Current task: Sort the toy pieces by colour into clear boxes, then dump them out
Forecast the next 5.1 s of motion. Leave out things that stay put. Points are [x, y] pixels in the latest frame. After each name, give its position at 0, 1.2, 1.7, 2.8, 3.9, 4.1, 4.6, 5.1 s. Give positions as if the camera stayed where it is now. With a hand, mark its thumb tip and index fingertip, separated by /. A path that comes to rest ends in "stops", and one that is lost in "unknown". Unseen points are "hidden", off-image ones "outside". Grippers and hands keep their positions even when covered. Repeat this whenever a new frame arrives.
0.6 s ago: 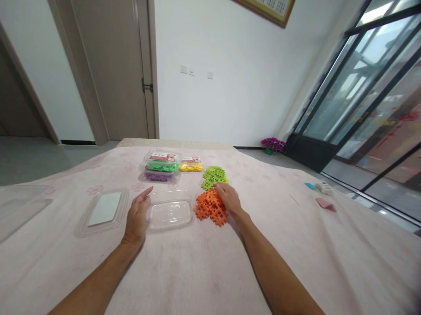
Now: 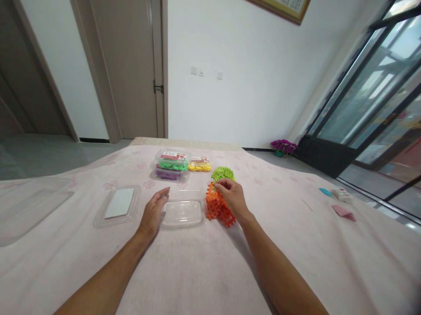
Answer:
orange ring gear piece: [212, 190] [174, 209] [174, 209] [174, 209] [174, 209] [174, 209] [174, 209] hidden
solid light orange gear piece: hidden hidden [203, 197] [188, 207] stops
right hand: [215, 184]/[215, 186] [223, 200]/[222, 190] [201, 188]/[203, 188] [234, 198]/[229, 194] [222, 190]/[218, 183] [225, 195]/[223, 184] [232, 200]/[226, 198] [230, 186]/[224, 181]

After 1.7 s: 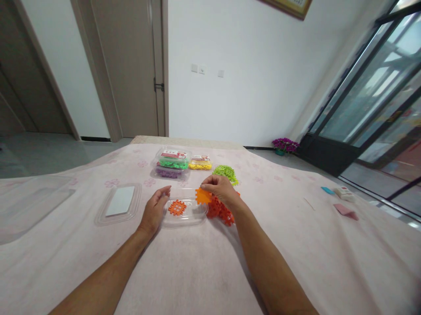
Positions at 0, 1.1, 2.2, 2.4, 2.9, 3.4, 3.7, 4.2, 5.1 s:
solid light orange gear piece: [203, 195] [189, 205] [189, 205] [189, 205] [189, 205] [189, 205] [189, 205] hidden hidden
orange open-frame toy piece: hidden hidden hidden hidden hidden [229, 190] [218, 177] [195, 188] hidden
right hand: [202, 186]/[204, 187] [235, 197]/[230, 192] [222, 188]/[219, 181] [226, 194]/[224, 183] [233, 199]/[227, 197] [231, 184]/[225, 179] [224, 173]/[218, 168] [200, 184]/[198, 177] [216, 183]/[213, 177]

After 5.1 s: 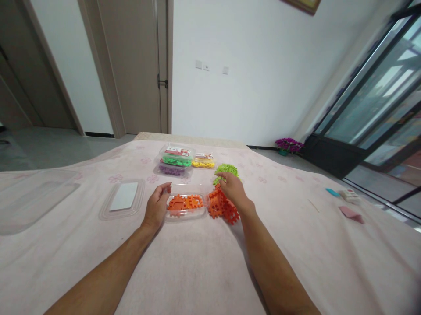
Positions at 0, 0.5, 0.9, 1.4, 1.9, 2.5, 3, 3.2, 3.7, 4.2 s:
small orange open-frame piece: hidden [220, 190] [212, 179] hidden hidden hidden hidden hidden hidden hidden
solid orange toothed piece: hidden hidden hidden hidden hidden [213, 194] [207, 180] [196, 201] [196, 203] [188, 196]
left hand: [169, 193]/[171, 185] [170, 192]/[170, 185] [169, 193]/[170, 185] [170, 191]/[171, 184] [171, 192]/[171, 185] [170, 192]/[171, 184] [171, 193]/[171, 185] [171, 192]/[171, 185] [171, 192]/[171, 185] [162, 188]/[161, 182]
right hand: [220, 181]/[216, 176] [225, 194]/[220, 190] [212, 186]/[210, 177] [199, 190]/[196, 181] [213, 200]/[214, 189] [213, 199]/[212, 185] [212, 177]/[209, 173] [205, 188]/[201, 183] [204, 199]/[193, 200] [216, 212]/[212, 194]

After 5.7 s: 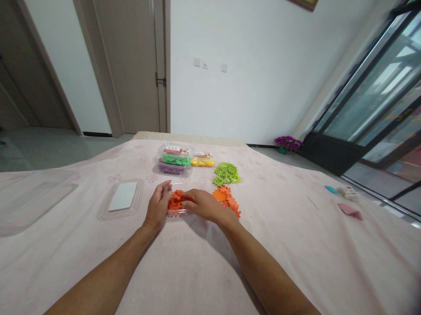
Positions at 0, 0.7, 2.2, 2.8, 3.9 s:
orange lattice toy piece: hidden hidden [232, 210] [204, 184] [194, 194]
right hand: [184, 203]/[179, 203] [187, 195]/[185, 198] [234, 212]/[234, 206] [206, 183]/[206, 181] [219, 198]/[218, 192]

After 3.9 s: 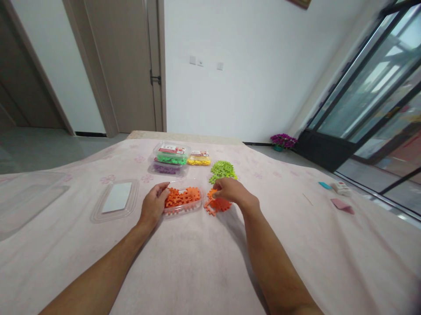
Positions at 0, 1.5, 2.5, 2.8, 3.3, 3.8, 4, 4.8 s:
orange hollow toothed piece: [212, 207] [202, 186] [190, 191] hidden hidden hidden hidden hidden
solid orange gear piece: hidden hidden [225, 205] [225, 203] [211, 180] [193, 194] [191, 194] [190, 197]
right hand: [215, 196]/[215, 191] [205, 182]/[205, 180] [223, 191]/[221, 187] [228, 210]/[226, 200] [213, 178]/[211, 180] [195, 193]/[190, 193] [192, 199]/[191, 204] [190, 192]/[187, 190]

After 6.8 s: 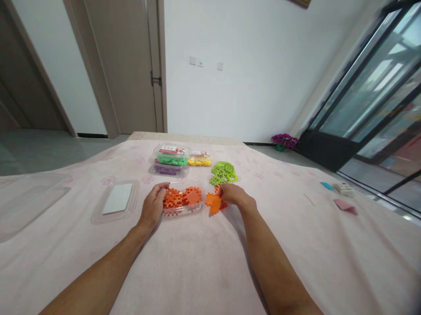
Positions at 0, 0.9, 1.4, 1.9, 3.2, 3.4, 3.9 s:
large orange hexagonal piece: [213, 201] [211, 202] [209, 202] [213, 179] [188, 203] stops
left hand: [164, 189]/[169, 185] [171, 188]/[171, 184] [175, 195]/[175, 186] [174, 195]/[175, 189] [173, 191]/[176, 191] [172, 191]/[175, 189] [169, 189]/[173, 187]
right hand: [226, 203]/[221, 198] [202, 189]/[194, 186] [213, 214]/[210, 200] [218, 177]/[215, 176] [208, 182]/[205, 184] [223, 193]/[221, 188] [224, 198]/[225, 190]

